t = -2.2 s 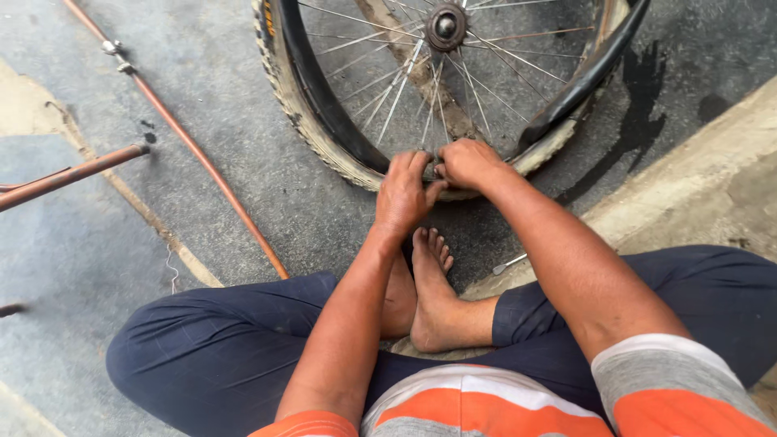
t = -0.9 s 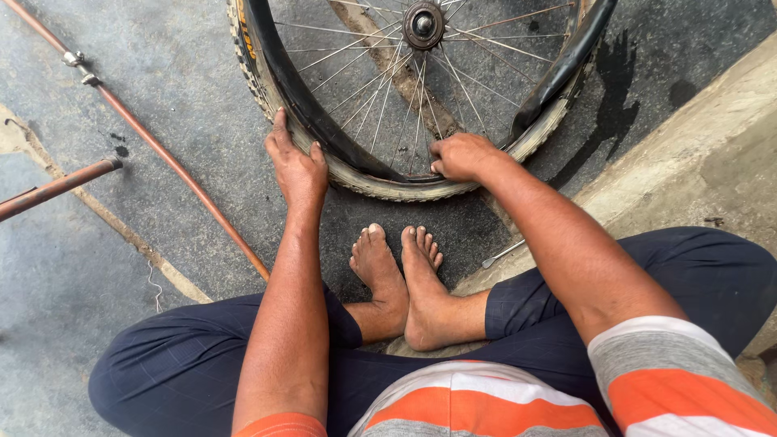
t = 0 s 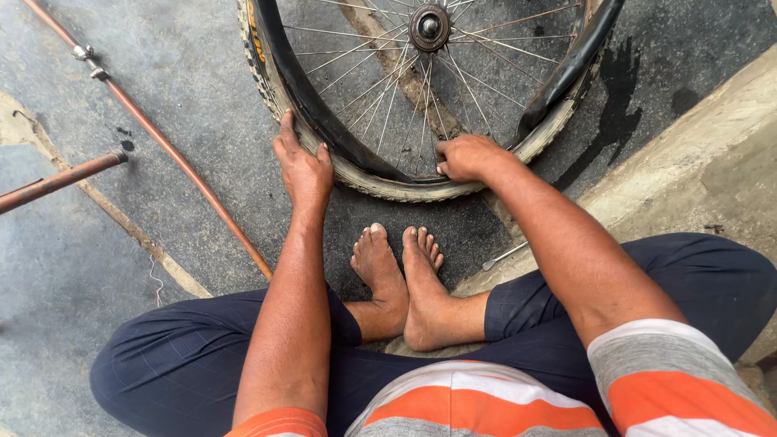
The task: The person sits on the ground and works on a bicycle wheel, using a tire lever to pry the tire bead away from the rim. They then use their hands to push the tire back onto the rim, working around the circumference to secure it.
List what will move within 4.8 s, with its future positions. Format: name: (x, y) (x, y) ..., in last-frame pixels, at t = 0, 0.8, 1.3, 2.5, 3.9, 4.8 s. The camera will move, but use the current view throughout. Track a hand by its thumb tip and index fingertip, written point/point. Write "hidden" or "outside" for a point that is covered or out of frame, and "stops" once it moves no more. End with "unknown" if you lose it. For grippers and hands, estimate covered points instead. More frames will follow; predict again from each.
black rubber inner tube: (307, 101) (307, 102) (304, 102) (306, 107) (304, 101) (288, 118)
left hand: (321, 147)/(285, 112) (319, 148)/(281, 112) (318, 150)/(279, 114) (318, 151)/(281, 116) (318, 149)/(280, 115) (381, 188)/(391, 163)

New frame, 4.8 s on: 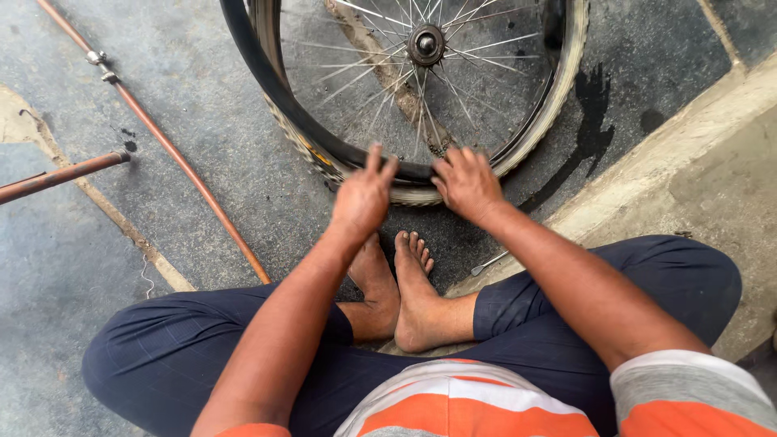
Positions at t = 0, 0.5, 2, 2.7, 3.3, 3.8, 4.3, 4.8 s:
spoked bicycle wheel with tire: (425, 45) (424, 37) (430, 47) (437, 54) stops
black rubber inner tube: (294, 115) (293, 109) (296, 111) (275, 90) (293, 113) (294, 102) (300, 105) (294, 102)
left hand: (379, 185)/(389, 162) (384, 188)/(392, 160) (402, 210)/(394, 190) (298, 130)/(280, 106) (395, 203)/(403, 176) (391, 199)/(399, 192) (416, 201)/(417, 198) (403, 179)/(406, 159)
right hand: (440, 184)/(442, 164) (438, 203)/(433, 177) (444, 207)/(441, 189) (455, 185)/(458, 162) (463, 207)/(459, 187) (460, 208)/(457, 194) (465, 199)/(452, 191) (501, 168)/(507, 165)

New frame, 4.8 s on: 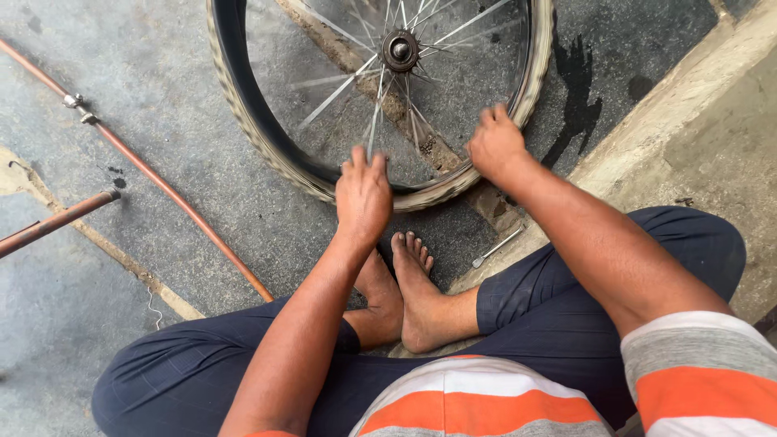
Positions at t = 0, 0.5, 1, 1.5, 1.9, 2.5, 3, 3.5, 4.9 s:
spoked bicycle wheel with tire: (399, 51) (388, 62) (398, 57) (390, 63) (379, 83) (382, 77) (372, 69) stops
black rubber inner tube: (261, 118) (249, 127) (264, 130) (273, 140) (279, 163) (270, 133) (267, 123) (269, 122) (301, 171)
left hand: (379, 178)/(380, 157) (376, 205)/(376, 181) (387, 211)/(390, 185) (385, 213)/(388, 207) (388, 224)/(387, 210) (363, 206)/(361, 184) (357, 212)/(362, 192) (354, 212)/(361, 202) (349, 209)/(357, 175)
right hand: (480, 152)/(486, 148) (434, 192)/(438, 182) (449, 211)/(441, 182) (448, 209)/(445, 198) (435, 222)/(429, 207) (401, 206)/(401, 188) (410, 211)/(403, 193) (411, 217)/(403, 202) (402, 221)/(399, 181)

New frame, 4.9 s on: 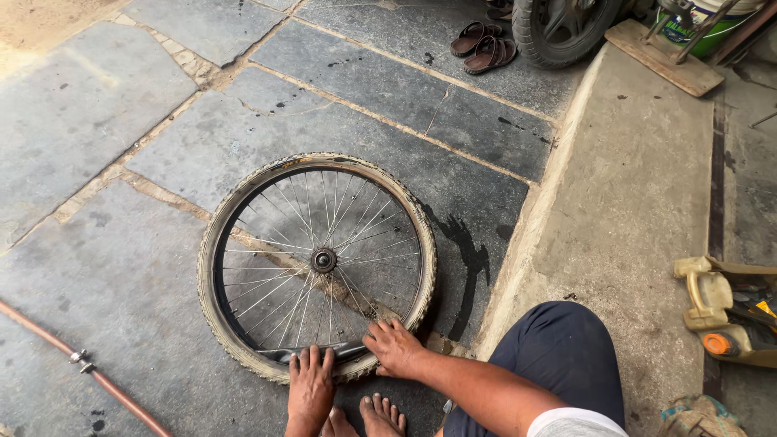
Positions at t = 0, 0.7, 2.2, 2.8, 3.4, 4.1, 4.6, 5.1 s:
spoked bicycle wheel with tire: (322, 261) (327, 261) (325, 251) (322, 258) (319, 247) (314, 240) (308, 238) (302, 235)
left hand: (326, 378)/(327, 344) (335, 376)/(337, 373) (355, 355)/(347, 349) (362, 355)/(357, 350) (408, 313)/(403, 305) (388, 320)/(381, 308) (371, 321)/(367, 312) (342, 334)/(339, 326)
right hand: (379, 375)/(366, 338) (387, 371)/(380, 349) (391, 341)/(377, 323) (403, 315)/(406, 311) (410, 264)/(443, 271) (399, 218)/(438, 214) (410, 220)/(422, 235) (394, 208)/(408, 216)

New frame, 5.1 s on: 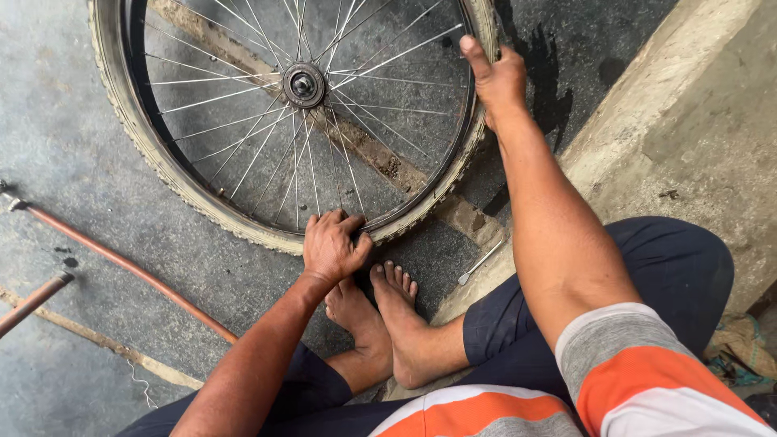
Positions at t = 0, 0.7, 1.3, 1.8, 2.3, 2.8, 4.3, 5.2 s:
spoked bicycle wheel with tire: (303, 85) (309, 102) (309, 87) (313, 91) (315, 91) (314, 93) (320, 77) (311, 84)
left hand: (366, 239)/(361, 224) (339, 231)/(310, 228) (273, 194)/(246, 203) (272, 183)/(245, 186) (235, 154)/(217, 139) (249, 155)/(210, 127) (191, 129)/(132, 108) (176, 139)/(121, 118)
right hand: (465, 51)/(478, 57) (445, 31)/(486, 35) (448, 45)/(500, 23) (456, 5)/(477, 20) (453, 55)/(505, 40) (466, 14)/(487, 24) (451, 17)/(511, 10) (440, 10)/outside

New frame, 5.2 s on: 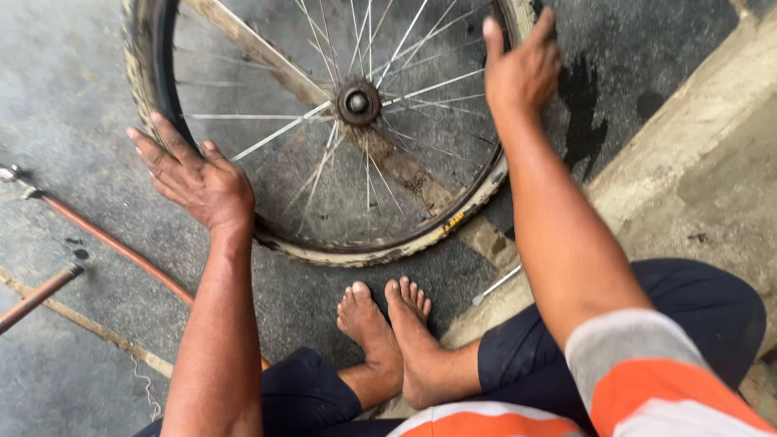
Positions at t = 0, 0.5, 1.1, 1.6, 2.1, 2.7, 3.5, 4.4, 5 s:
spoked bicycle wheel with tire: (354, 102) (354, 103) (360, 122) (372, 116) (393, 174) (397, 148) (375, 120) (373, 123) (371, 126)
metal tire lever: (498, 283) (498, 283) (498, 283) (497, 306) (491, 300) (534, 248) hidden (508, 192) (508, 221)
left hand: (205, 146)/(152, 124) (195, 145)/(152, 114) (311, 188)/(310, 163) (420, 268)/(437, 240) (338, 300)/(335, 279) (434, 282)/(435, 270) (438, 263)/(439, 237) (228, 212)/(190, 225) (236, 213)/(233, 214)
right hand: (488, 32)/(549, 20) (521, 18)/(535, 24) (600, 86)/(578, 95) (494, 283)/(501, 279) (519, 314)/(504, 298) (558, 272)/(563, 246) (470, 235)/(479, 222) (501, 217)/(504, 236) (507, 240)/(501, 249)

